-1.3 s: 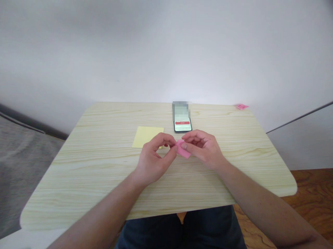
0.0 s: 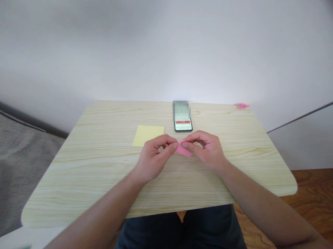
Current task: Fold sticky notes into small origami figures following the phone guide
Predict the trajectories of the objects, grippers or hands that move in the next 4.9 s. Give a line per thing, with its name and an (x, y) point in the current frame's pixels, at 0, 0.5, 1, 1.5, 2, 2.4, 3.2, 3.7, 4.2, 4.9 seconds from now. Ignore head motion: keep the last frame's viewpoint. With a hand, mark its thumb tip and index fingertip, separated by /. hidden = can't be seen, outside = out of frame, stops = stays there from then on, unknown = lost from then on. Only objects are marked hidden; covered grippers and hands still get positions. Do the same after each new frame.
folded pink sticky note: (183, 149) (184, 149) (183, 145) stops
left hand: (178, 144)/(179, 150) (179, 146)/(180, 149) (176, 143)/(176, 137) (181, 147)/(180, 145) (181, 148)/(178, 148) (180, 149)/(176, 149) (180, 147)/(177, 144) (178, 144)/(177, 142) (177, 144)/(176, 142) (177, 145)/(176, 144)

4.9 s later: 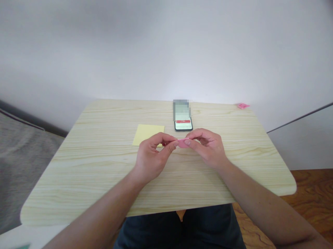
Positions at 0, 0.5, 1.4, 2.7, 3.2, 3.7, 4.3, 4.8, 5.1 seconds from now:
folded pink sticky note: (183, 143) (184, 144) (183, 148) (181, 145) (181, 139) (187, 150) (183, 144) (185, 150) (182, 152)
left hand: (178, 144)/(176, 143) (178, 144)/(177, 143) (179, 144)/(177, 147) (178, 141)/(178, 147) (176, 141)/(176, 141) (184, 147)/(180, 154) (176, 139)/(175, 145) (179, 143)/(177, 151) (178, 143)/(176, 145)
right hand: (187, 142)/(188, 140) (188, 141)/(189, 139) (187, 143)/(187, 145) (186, 143)/(187, 144) (189, 139)/(189, 140) (187, 140)/(186, 142) (191, 135)/(184, 131) (186, 142)/(187, 143) (183, 147)/(183, 145)

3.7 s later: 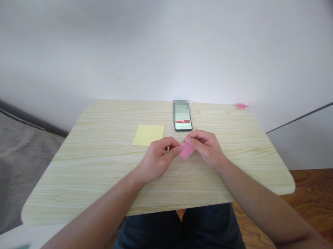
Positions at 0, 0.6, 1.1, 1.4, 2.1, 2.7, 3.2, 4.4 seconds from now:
folded pink sticky note: (186, 150) (182, 144) (185, 150) (181, 152) (181, 154) (184, 148) (183, 153) (184, 180)
left hand: (183, 147)/(180, 154) (175, 139)/(174, 145) (178, 142)/(177, 151) (177, 143)/(176, 145) (179, 146)/(178, 147) (176, 148)/(173, 155) (175, 146)/(177, 145) (178, 200)/(186, 194)
right hand: (186, 140)/(185, 142) (190, 135)/(183, 131) (185, 142)/(186, 143) (182, 147)/(182, 145) (182, 146)/(182, 145) (183, 145)/(182, 142) (194, 151)/(183, 145) (194, 184)/(194, 183)

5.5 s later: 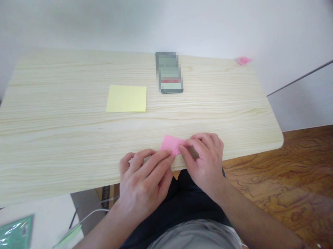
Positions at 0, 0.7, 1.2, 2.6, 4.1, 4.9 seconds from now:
folded pink sticky note: (173, 146) (173, 146) (172, 146) (175, 145) (173, 159) (171, 154)
left hand: (167, 167)/(176, 158) (168, 169)/(179, 157) (169, 168)/(178, 157) (177, 155)/(177, 159) (166, 176)/(173, 169) (166, 169)/(171, 166)
right hand: (183, 147)/(185, 147) (182, 146)/(185, 148) (183, 146)/(186, 147) (186, 146)/(186, 146) (182, 160)/(176, 154) (183, 159)/(173, 156)

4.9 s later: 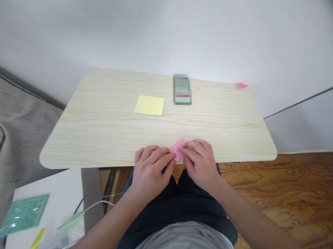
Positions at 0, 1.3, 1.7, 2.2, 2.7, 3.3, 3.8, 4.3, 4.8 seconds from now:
folded pink sticky note: (177, 149) (175, 144) stops
left hand: (172, 160)/(176, 158) (170, 151)/(168, 152) stops
right hand: (186, 155)/(179, 150) (179, 152)/(179, 151) stops

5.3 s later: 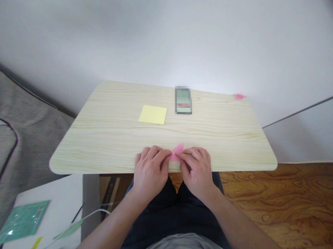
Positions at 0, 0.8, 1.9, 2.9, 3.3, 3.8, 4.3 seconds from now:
folded pink sticky note: (176, 153) (177, 155) (178, 159) (181, 165) (180, 152) (179, 144) (178, 147)
left hand: (169, 157)/(171, 156) (165, 158)/(173, 157) (173, 167)/(175, 162) (174, 174)/(181, 171) (176, 157)/(177, 154) (176, 139)/(179, 140) (178, 141)/(179, 142)
right hand: (183, 161)/(177, 156) (183, 164)/(177, 159) (183, 174)/(180, 165) (189, 176)/(184, 173) (184, 166)/(181, 162) (184, 145)/(181, 137) (182, 150)/(181, 142)

